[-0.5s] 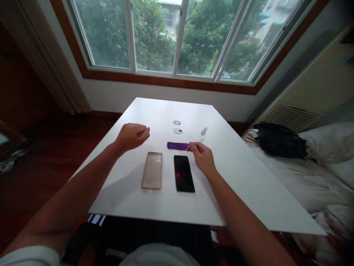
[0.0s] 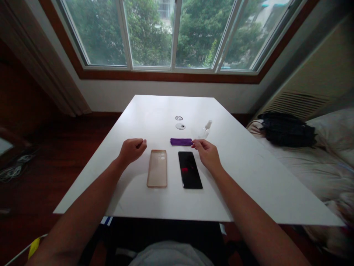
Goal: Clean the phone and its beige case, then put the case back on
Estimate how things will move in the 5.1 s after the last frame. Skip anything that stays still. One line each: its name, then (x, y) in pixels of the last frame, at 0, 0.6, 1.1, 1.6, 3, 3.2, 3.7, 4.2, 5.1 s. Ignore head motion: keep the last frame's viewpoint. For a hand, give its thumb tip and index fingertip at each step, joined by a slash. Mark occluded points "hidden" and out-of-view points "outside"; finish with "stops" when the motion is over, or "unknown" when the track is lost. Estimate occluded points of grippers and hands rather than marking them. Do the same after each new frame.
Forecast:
small clear spray bottle: (206, 131) (206, 131) (206, 131) (206, 131) (206, 131) (206, 131) (206, 131) (175, 150) (190, 145)
clear spray bottle cap: (210, 123) (210, 123) (210, 123) (210, 123) (210, 123) (210, 123) (210, 123) (168, 145) (143, 142)
left hand: (145, 142)/(136, 149) (145, 142)/(135, 148) (144, 142)/(135, 149) (146, 144)/(137, 149) (151, 150)/(141, 155) (151, 150)/(141, 155) (152, 150)/(142, 155) (161, 153)/(160, 140) (140, 137)/(140, 147)
right hand: (195, 141)/(192, 143) (199, 144)/(196, 143) (201, 145)/(197, 144) (195, 147)/(195, 147) (204, 136)/(200, 142) (195, 141)/(195, 140) (202, 134)/(215, 128) (176, 155)/(171, 143) (186, 145)/(184, 136)

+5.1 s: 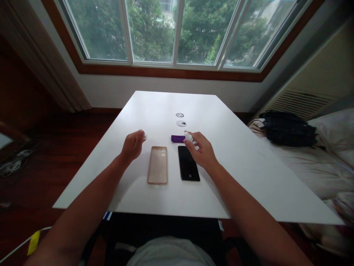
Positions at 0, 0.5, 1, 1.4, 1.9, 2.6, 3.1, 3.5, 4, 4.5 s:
small clear spray bottle: (192, 141) (195, 149) (205, 149) (199, 146) (199, 141) (199, 140) (191, 140) (192, 140) (191, 140) (194, 141)
left hand: (141, 132)/(140, 143) (145, 135)/(143, 145) (146, 136)/(142, 145) stops
right hand: (188, 142)/(186, 133) (200, 135)/(189, 130) (207, 130)/(202, 141) (208, 132)/(196, 135) (197, 135)/(197, 131) (198, 142)/(196, 127) (195, 142)/(186, 130) (195, 143)/(186, 130) (194, 143)/(186, 133) (197, 143)/(189, 131)

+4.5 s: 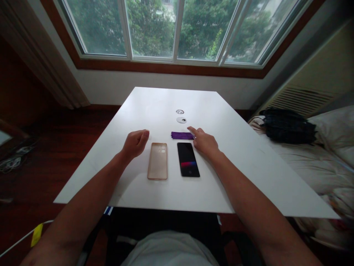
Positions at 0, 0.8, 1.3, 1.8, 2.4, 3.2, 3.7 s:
small clear spray bottle: (195, 137) (195, 137) (186, 138) (172, 144) (182, 137) (214, 128) (214, 128)
clear spray bottle cap: hidden hidden (155, 134) (164, 141) (176, 132) (219, 118) (219, 118)
left hand: (148, 133)/(142, 143) (148, 133)/(144, 143) (158, 138)/(155, 134) (164, 143)/(161, 141) (165, 145)/(164, 129) (154, 142)/(154, 141) (155, 143)/(154, 142)
right hand: (197, 139)/(189, 128) (195, 139)/(189, 127) (182, 141)/(187, 131) (173, 148)/(169, 137) (181, 140)/(180, 132) (210, 126)/(219, 122) (219, 124)/(226, 121)

